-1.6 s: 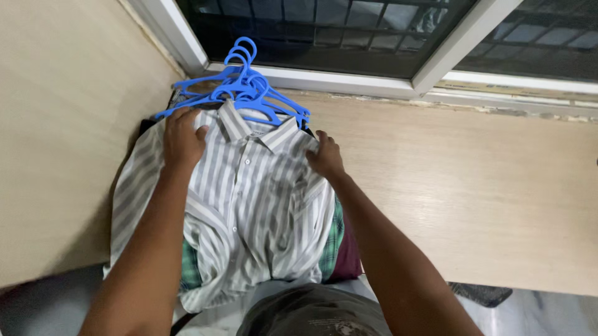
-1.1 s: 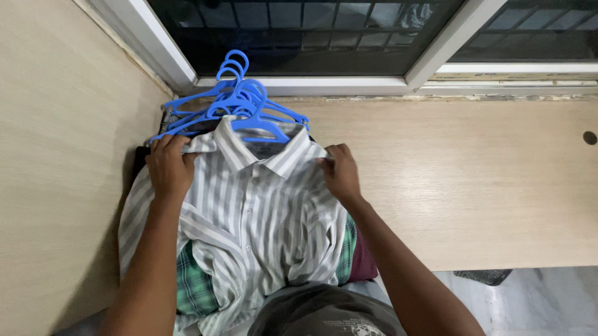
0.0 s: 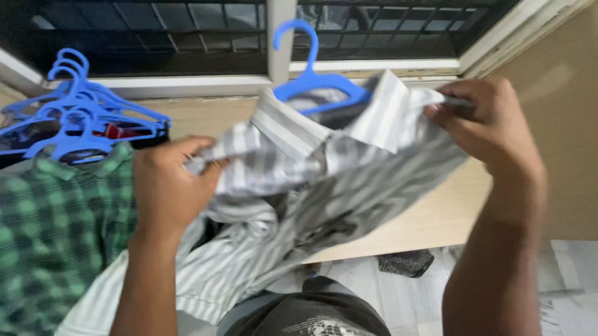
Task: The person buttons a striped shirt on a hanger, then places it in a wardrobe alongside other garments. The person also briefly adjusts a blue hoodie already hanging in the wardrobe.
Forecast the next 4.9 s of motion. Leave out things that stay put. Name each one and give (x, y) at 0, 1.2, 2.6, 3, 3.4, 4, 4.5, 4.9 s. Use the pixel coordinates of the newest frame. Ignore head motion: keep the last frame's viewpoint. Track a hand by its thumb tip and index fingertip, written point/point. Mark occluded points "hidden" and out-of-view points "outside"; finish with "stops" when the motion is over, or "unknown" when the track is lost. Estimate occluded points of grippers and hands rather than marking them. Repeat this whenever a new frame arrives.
grey and white striped shirt: (304, 196) (306, 174) (305, 170) (305, 173) (305, 173) (306, 173) (306, 172) (304, 169)
blue plastic hanger: (313, 86) (292, 110) stops
left hand: (231, 161)/(213, 141) (255, 133)/(249, 118) (290, 131)/(290, 131) (291, 131)/(290, 132) (292, 132)/(289, 134) (291, 132)/(287, 137) (289, 130)/(285, 136) (287, 129)/(283, 128)
right hand: (425, 110)/(435, 102) (330, 134)/(329, 123) (296, 131)/(295, 135) (297, 131)/(295, 138) (297, 135)/(296, 143) (295, 138)/(297, 145) (296, 139)/(298, 144) (314, 132)/(312, 136)

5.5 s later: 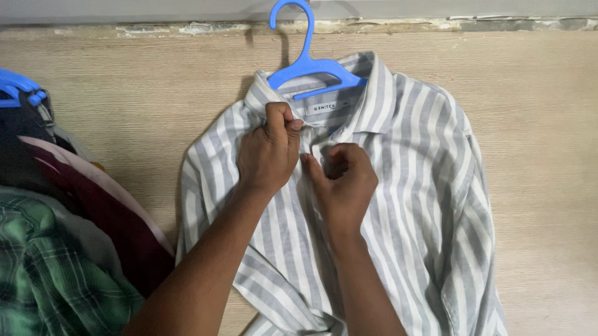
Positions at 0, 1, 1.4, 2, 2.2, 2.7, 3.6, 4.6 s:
left hand: (299, 120)/(286, 115) (321, 177)/(318, 165) (322, 170)/(319, 167) (318, 169)/(316, 163) (318, 169)/(318, 164) (318, 170)/(318, 166) (302, 164)/(301, 160) (315, 171)/(305, 160)
right hand: (308, 158)/(331, 160) (341, 167)/(362, 152) (331, 170)/(357, 151) (334, 165)/(366, 160) (335, 165)/(367, 160) (336, 163)/(366, 160) (359, 159)/(383, 159) (341, 219)/(360, 203)

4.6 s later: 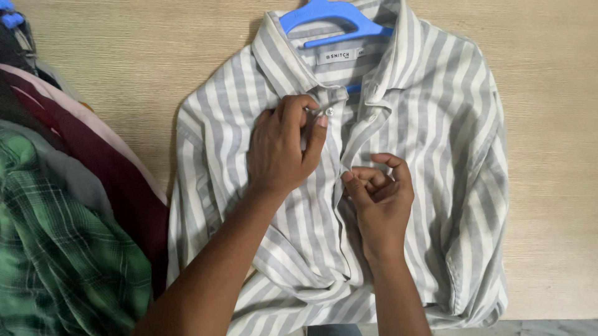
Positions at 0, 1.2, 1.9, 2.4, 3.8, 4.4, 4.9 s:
grey and white striped shirt: (340, 179) (340, 188) (339, 189) (339, 186) (354, 222) (349, 214) (348, 197)
left hand: (323, 118)/(312, 106) (328, 179)/(331, 177) (324, 180)/(332, 178) (325, 185)/(328, 181) (355, 257)/(341, 250) (344, 242)/(332, 245) (345, 233)/(336, 236)
right hand: (347, 175)/(369, 158) (347, 186)/(376, 163) (343, 188)/(374, 169) (346, 182)/(377, 170) (376, 273)/(376, 271) (359, 268)/(368, 271) (360, 259)/(368, 239)

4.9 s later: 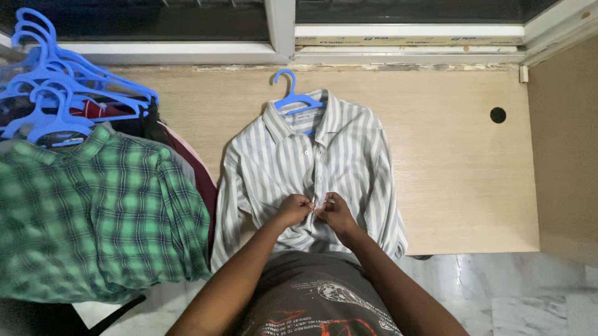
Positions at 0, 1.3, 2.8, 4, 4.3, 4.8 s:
blue plastic hanger: (294, 101) (294, 101) (298, 106) (322, 124) (350, 101) (345, 93)
left hand: (313, 205)/(309, 209) (276, 200)/(267, 209) (297, 139)/(299, 134) (314, 152)/(312, 141) (281, 120)/(270, 111) (266, 102)/(266, 99)
right hand: (317, 211)/(322, 200) (361, 202)/(366, 204) (367, 130)/(383, 104) (340, 131)/(337, 130) (383, 120)/(379, 118) (389, 118)/(388, 110)

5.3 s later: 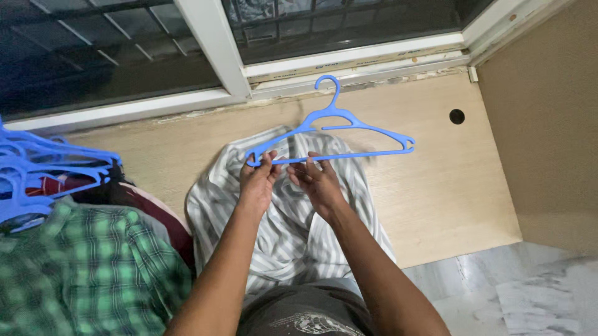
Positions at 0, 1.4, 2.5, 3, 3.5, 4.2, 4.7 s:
grey and white striped shirt: (292, 213) (290, 216) (286, 222) stops
blue plastic hanger: (331, 131) (381, 148) stops
left hand: (267, 155)/(267, 151) (283, 228)/(275, 224) (294, 236)/(291, 237) (292, 238)/(287, 239) (289, 234)/(286, 235) (299, 236)/(296, 233) (300, 236)/(297, 234)
right hand: (311, 160)/(309, 155) (311, 219)/(319, 220) (313, 210)/(323, 216) (309, 214)/(322, 221) (322, 216)/(319, 217) (309, 237)/(309, 234) (309, 236)/(307, 235)

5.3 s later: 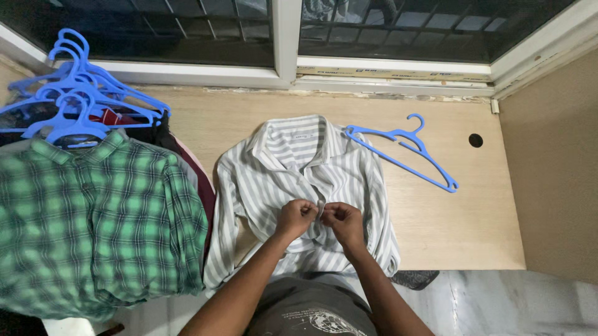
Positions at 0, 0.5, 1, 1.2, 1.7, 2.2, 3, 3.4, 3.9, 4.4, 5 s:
grey and white striped shirt: (306, 200) (305, 197) (306, 198) (306, 198) (306, 197) (307, 197) (305, 193) (304, 191) stops
left hand: (317, 210)/(314, 209) (318, 207)/(313, 210) (316, 208)/(313, 211) (316, 207)/(312, 212) (315, 208)/(313, 216) (317, 205)/(313, 220) (303, 195)/(296, 203) (300, 198)/(299, 194) (306, 196)/(304, 196) (307, 191)/(305, 193) (308, 191)/(307, 192)
right hand: (325, 213)/(323, 209) (321, 210)/(322, 208) (321, 209)/(325, 205) (321, 210)/(328, 206) (321, 212)/(327, 205) (321, 209)/(334, 202) (328, 198)/(331, 198) (307, 199)/(315, 199) (320, 197)/(321, 198) (314, 191)/(316, 187) (313, 190)/(316, 183)

